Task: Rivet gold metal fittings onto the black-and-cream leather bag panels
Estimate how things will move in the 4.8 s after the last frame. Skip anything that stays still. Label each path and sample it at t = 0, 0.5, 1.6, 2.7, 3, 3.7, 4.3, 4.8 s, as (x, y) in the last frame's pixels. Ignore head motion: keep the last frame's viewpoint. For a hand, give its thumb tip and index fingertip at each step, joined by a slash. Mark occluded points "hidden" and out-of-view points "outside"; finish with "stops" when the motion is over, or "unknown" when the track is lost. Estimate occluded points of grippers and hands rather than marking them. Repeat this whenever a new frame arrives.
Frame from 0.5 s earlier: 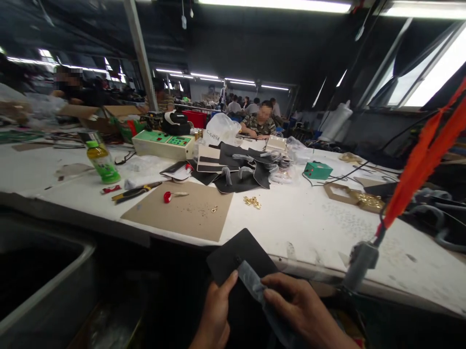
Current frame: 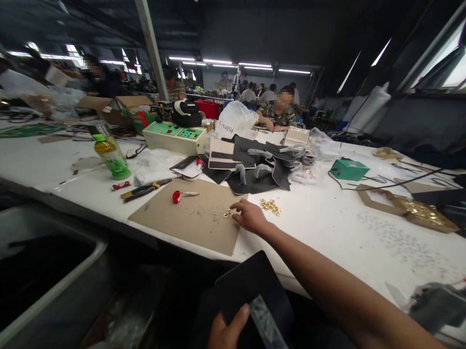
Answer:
black-and-cream leather panel with wrapped handle: (258, 315) (248, 300) (314, 319) outside outside (306, 326) (299, 290) (294, 278)
small gold metal fitting: (229, 211) hidden (318, 301) hidden hidden hidden hidden hidden
right hand: (234, 217)/(230, 210) (231, 213)/(230, 213) (323, 306)/(317, 305) outside/(355, 348) outside (307, 263)/(305, 264) (296, 256)/(297, 255) (350, 216)/(355, 216)

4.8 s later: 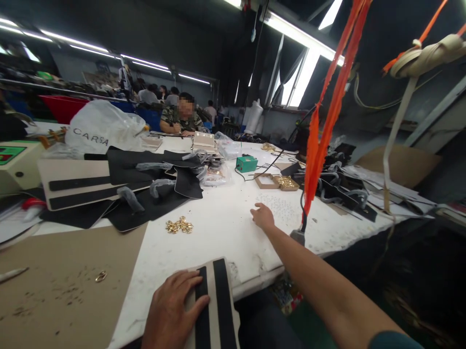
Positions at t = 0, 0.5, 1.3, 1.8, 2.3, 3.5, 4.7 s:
black-and-cream leather panel with wrapped handle: (210, 315) (208, 316) (208, 340) outside outside outside outside
grey electric screwdriver on orange strap: (298, 238) (298, 238) (298, 238) (298, 238) (298, 238) (307, 251) (220, 248)
small silver washer: hidden hidden (253, 216) hidden hidden (204, 285) (205, 291)
left hand: (203, 294)/(202, 280) (202, 297)/(200, 281) (205, 300)/(202, 283) (209, 303)/(204, 285) (210, 304)/(204, 285) (209, 294)/(206, 280) (211, 304)/(206, 287)
right hand: (249, 211)/(253, 209) (256, 207)/(261, 207) (253, 220)/(253, 221) (248, 225)/(248, 227) (208, 290)/(208, 295) (303, 260)/(316, 251) (194, 261)/(205, 265)

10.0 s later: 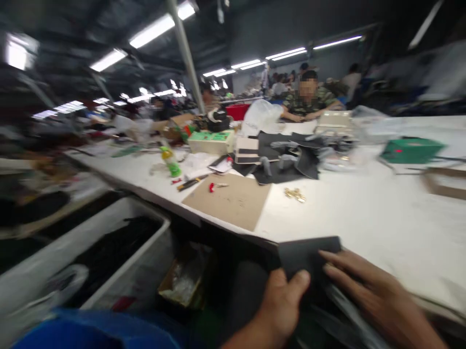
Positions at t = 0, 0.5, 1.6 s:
black-and-cream leather panel with wrapped handle: (317, 281) (311, 272) (308, 269)
small gold metal fitting: hidden (325, 260) (315, 261)
left hand: (310, 279)/(312, 271) (305, 259)/(308, 255) (305, 263)/(308, 264)

